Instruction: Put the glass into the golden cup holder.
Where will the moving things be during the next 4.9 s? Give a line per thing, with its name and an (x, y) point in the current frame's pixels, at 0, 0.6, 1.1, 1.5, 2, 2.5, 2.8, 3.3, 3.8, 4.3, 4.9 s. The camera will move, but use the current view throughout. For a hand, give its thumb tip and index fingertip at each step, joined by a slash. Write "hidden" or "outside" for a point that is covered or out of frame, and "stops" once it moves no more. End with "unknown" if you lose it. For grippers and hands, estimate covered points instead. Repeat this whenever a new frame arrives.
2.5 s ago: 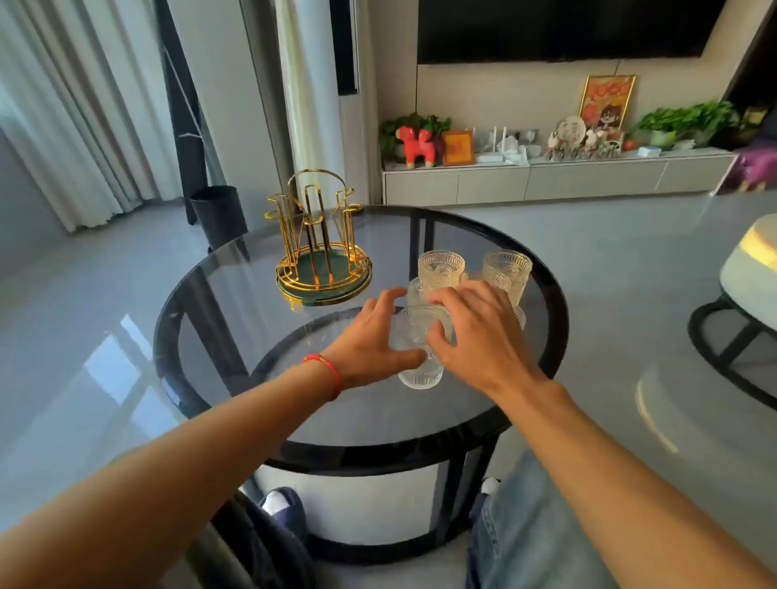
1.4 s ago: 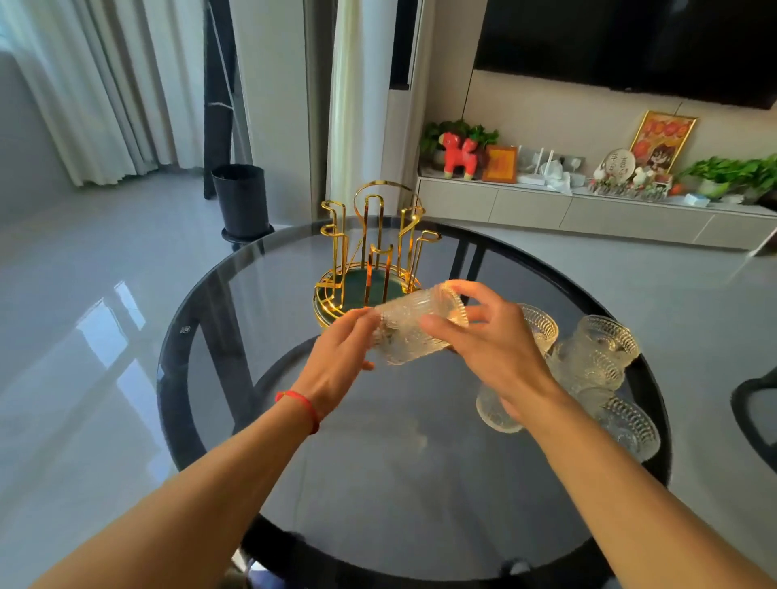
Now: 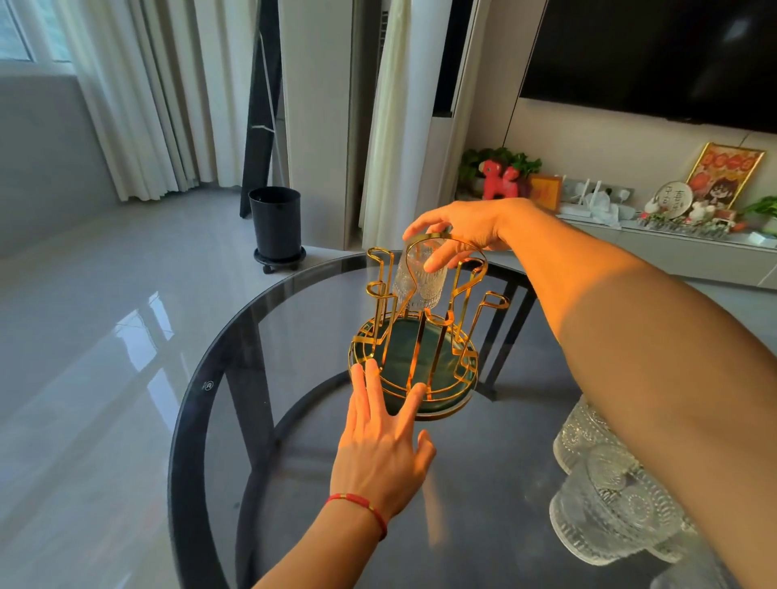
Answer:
clear embossed glass tumbler: (611, 504) (611, 504) (617, 524) (613, 521) (560, 498) (507, 425) (560, 341) (396, 207) (375, 273) (371, 285) (377, 283)
left hand: (430, 427)/(420, 377) (424, 443)/(415, 393) (548, 543)/(543, 459) (574, 570)/(575, 466) (607, 542)/(562, 446) (479, 391)/(489, 383) (454, 421)/(436, 383) (439, 458)/(420, 380) (432, 454)/(416, 380) (432, 453)/(416, 380) (525, 501)/(516, 440)
right hand: (430, 271)/(407, 241) (558, 304)/(540, 296) (585, 501)/(645, 440) (579, 526)/(626, 445) (532, 566)/(565, 440) (551, 428)/(530, 393) (607, 339)/(607, 295) (391, 163)/(418, 128) (358, 247)/(364, 218) (369, 271)/(366, 237) (567, 498)/(558, 447)

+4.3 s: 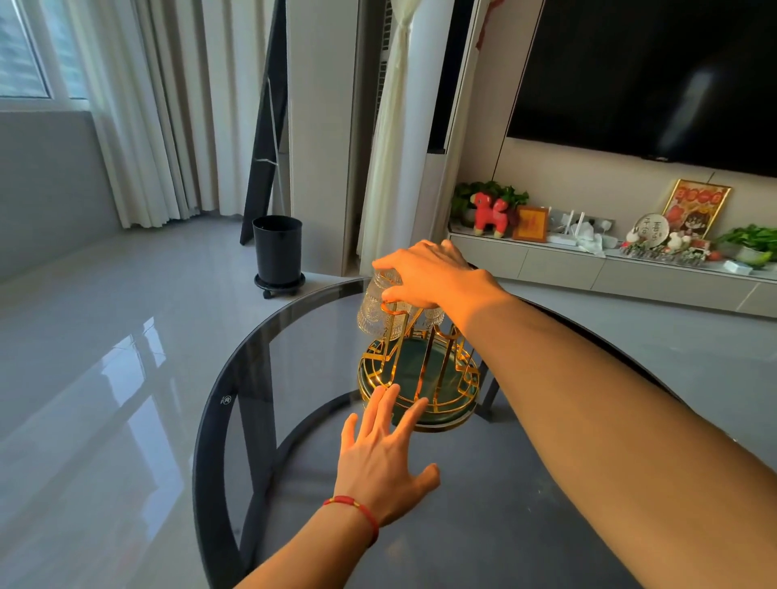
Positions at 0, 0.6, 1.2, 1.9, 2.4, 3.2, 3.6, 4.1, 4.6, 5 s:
clear embossed glass tumbler: outside outside outside (547, 445) (570, 295) (476, 310) stops
clear embossed glass tumbler: (605, 443) (605, 443) (605, 443) (605, 443) (605, 443) (605, 443) (605, 443) (597, 446) (558, 443) (499, 439)
left hand: (442, 461)/(425, 392) (532, 496)/(521, 441) outside/(617, 526) (585, 474)/(518, 396) (462, 454)/(447, 401) (443, 446)/(448, 397) (444, 445)/(448, 395) (481, 461)/(490, 416) (552, 473)/(523, 413) (521, 452)/(481, 397)
right hand: (382, 291)/(377, 261) (570, 493)/(559, 447) (688, 587)/(772, 529) (585, 435)/(543, 428) (573, 277)/(608, 252) (476, 319)/(463, 276) (496, 305)/(495, 266) (572, 446)/(602, 384) (541, 477)/(548, 395) (482, 483)/(497, 386)

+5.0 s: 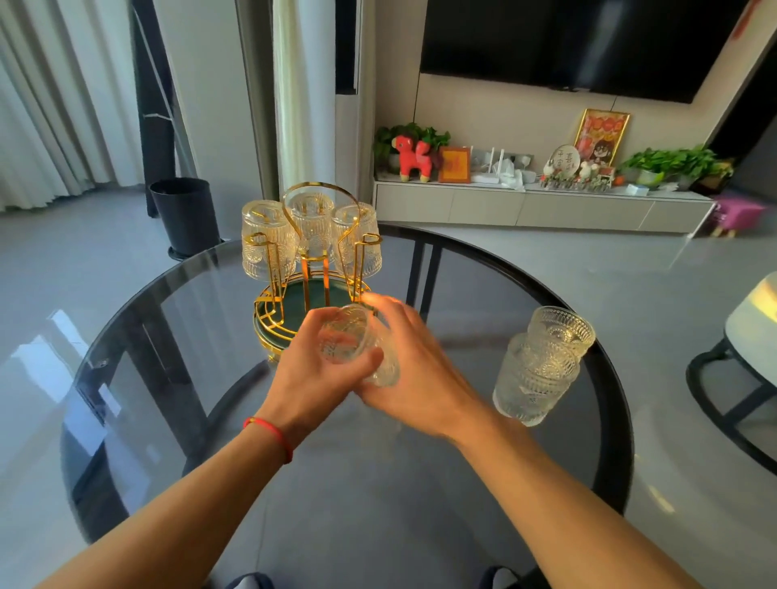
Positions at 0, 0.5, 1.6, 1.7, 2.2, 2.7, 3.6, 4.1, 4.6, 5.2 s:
clear embossed glass tumbler: (358, 344) (350, 332) (258, 257) (263, 263) (261, 272) stops
clear embossed glass tumbler: (533, 380) (533, 380) (533, 380) (533, 380) (533, 380) (504, 386) (436, 399) (377, 346) (409, 255) (343, 264)
left hand: (381, 352)/(351, 313) (329, 332)/(327, 310) (328, 388)/(317, 335) (329, 386)/(317, 335) (328, 385)/(327, 334) (402, 391)/(401, 334) (467, 403)/(429, 340) (365, 312)/(365, 309) (335, 371)/(331, 332) (337, 372)/(332, 330)
right hand: (351, 388)/(363, 300) (365, 331)/(377, 311) (227, 237)/(262, 201) (231, 243)/(267, 208) (246, 256)/(295, 222) (468, 369)/(481, 325) (405, 439)/(436, 349) (417, 329)/(408, 313) (428, 233)/(452, 212) (341, 244)/(370, 208)

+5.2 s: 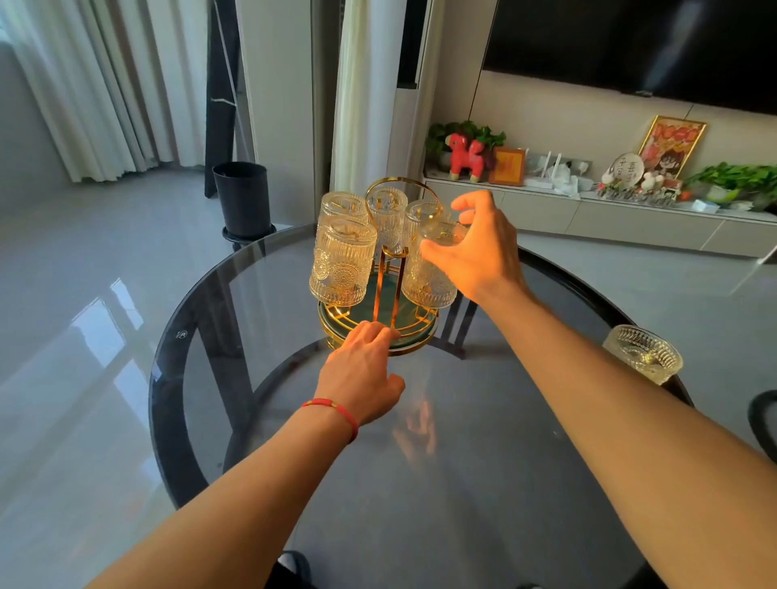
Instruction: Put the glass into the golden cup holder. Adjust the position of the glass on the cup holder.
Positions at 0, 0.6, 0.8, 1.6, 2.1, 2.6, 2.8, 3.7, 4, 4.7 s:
clear embossed glass tumbler: (433, 264) (448, 274) (448, 274) (448, 274) (448, 274) (448, 274) (448, 274) (448, 274) (454, 267) (455, 267)
clear embossed glass tumbler: (640, 358) (640, 358) (640, 358) (519, 364) (451, 285) (403, 248) (394, 271) (391, 282) stops
left hand: (402, 369)/(399, 327) (428, 364)/(434, 320) (449, 381)/(454, 325) (527, 367)/(479, 318) (410, 288)/(411, 291) (403, 384)/(397, 341) (402, 386)/(399, 345) (418, 393)/(415, 350) (418, 390)/(413, 357) (418, 389)/(410, 357)
right hand: (422, 243)/(454, 208) (469, 292)/(481, 259) (553, 355)/(566, 319) (495, 402)/(507, 332) (476, 279)/(489, 246) (393, 223)/(413, 176) (373, 238)/(390, 215) (449, 270)/(464, 234) (429, 255)/(447, 236) (444, 258)/(454, 227)

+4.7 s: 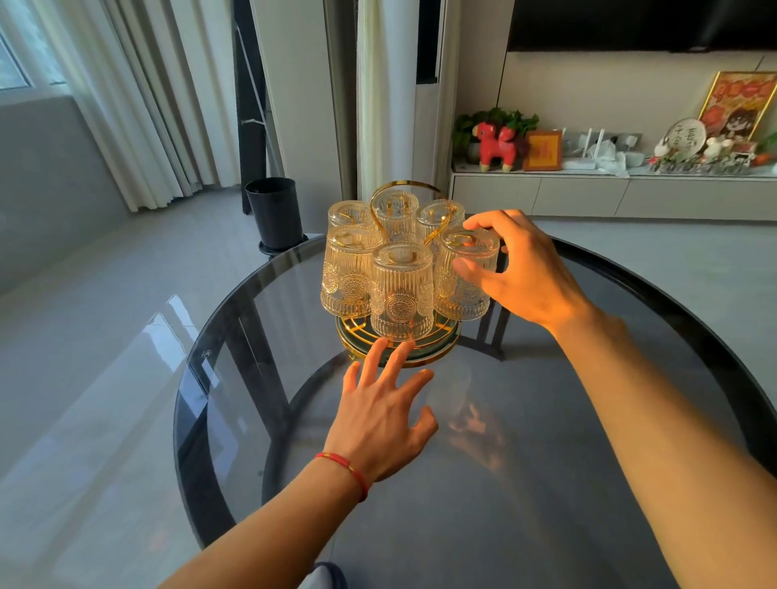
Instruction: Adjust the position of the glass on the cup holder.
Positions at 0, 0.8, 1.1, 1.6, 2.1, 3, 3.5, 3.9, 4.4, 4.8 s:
clear embossed glass tumbler: (393, 217) (393, 217) (393, 217) (393, 217) (393, 217) (393, 217) (388, 217) (383, 214) (375, 209) (369, 208)
clear embossed glass tumbler: (439, 220) (439, 220) (439, 220) (438, 223) (440, 219) (417, 215) stops
left hand: (436, 405)/(430, 369) (435, 407)/(431, 372) (434, 407)/(430, 371) (434, 410)/(429, 372) (434, 407)/(428, 370) (434, 408)/(429, 372) (432, 409)/(428, 372) (431, 411)/(426, 380) stops
right hand: (456, 263)/(466, 229) (476, 241)/(469, 240) (474, 184)/(460, 182) (455, 148)/(437, 180) (464, 143)/(437, 190) (412, 122)/(395, 187) (378, 123)/(383, 195) (374, 125)/(384, 199) (383, 121)/(382, 188) (383, 134)/(386, 196)

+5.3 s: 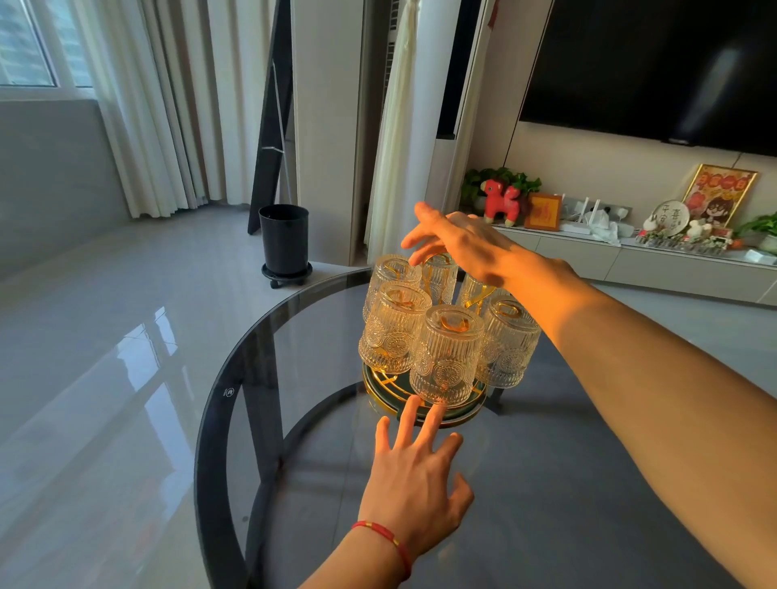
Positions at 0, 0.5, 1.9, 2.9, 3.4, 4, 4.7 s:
right hand: (419, 202)/(403, 253) (385, 217)/(394, 276) (418, 255)/(406, 251) (366, 318)/(400, 274) (378, 336)/(398, 280) (427, 363)/(447, 291) (438, 363)/(450, 302)

